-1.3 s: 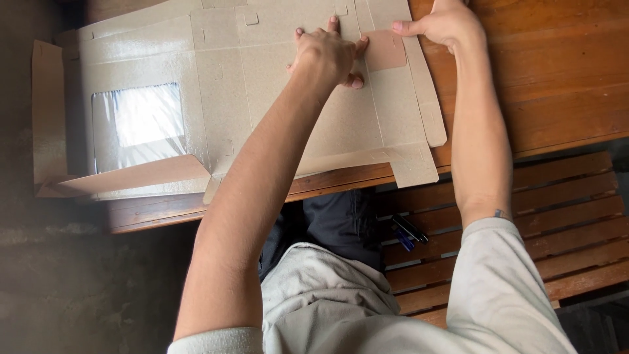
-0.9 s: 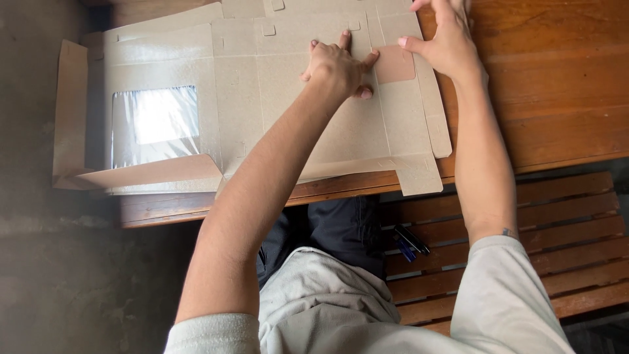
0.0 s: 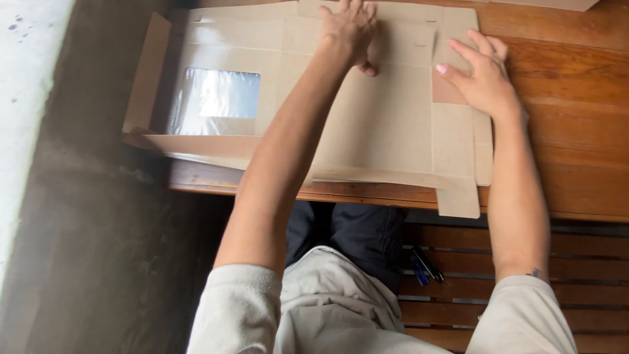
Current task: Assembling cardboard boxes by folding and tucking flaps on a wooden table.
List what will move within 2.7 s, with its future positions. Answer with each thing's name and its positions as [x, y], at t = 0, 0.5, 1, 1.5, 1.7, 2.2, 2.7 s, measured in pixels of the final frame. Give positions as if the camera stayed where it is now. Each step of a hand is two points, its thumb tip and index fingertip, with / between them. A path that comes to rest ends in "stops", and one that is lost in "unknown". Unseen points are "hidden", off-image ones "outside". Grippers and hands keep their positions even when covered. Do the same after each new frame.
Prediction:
left hand: [376, 78]/[371, 5] [381, 70]/[367, 70] [379, 80]/[392, 69] [395, 101]/[395, 80] [384, 93]/[381, 73] [360, 69]/[341, 50] [327, 72]/[321, 62]
right hand: [440, 69]/[454, 41] [443, 72]/[434, 58] [424, 82]/[424, 67] stops

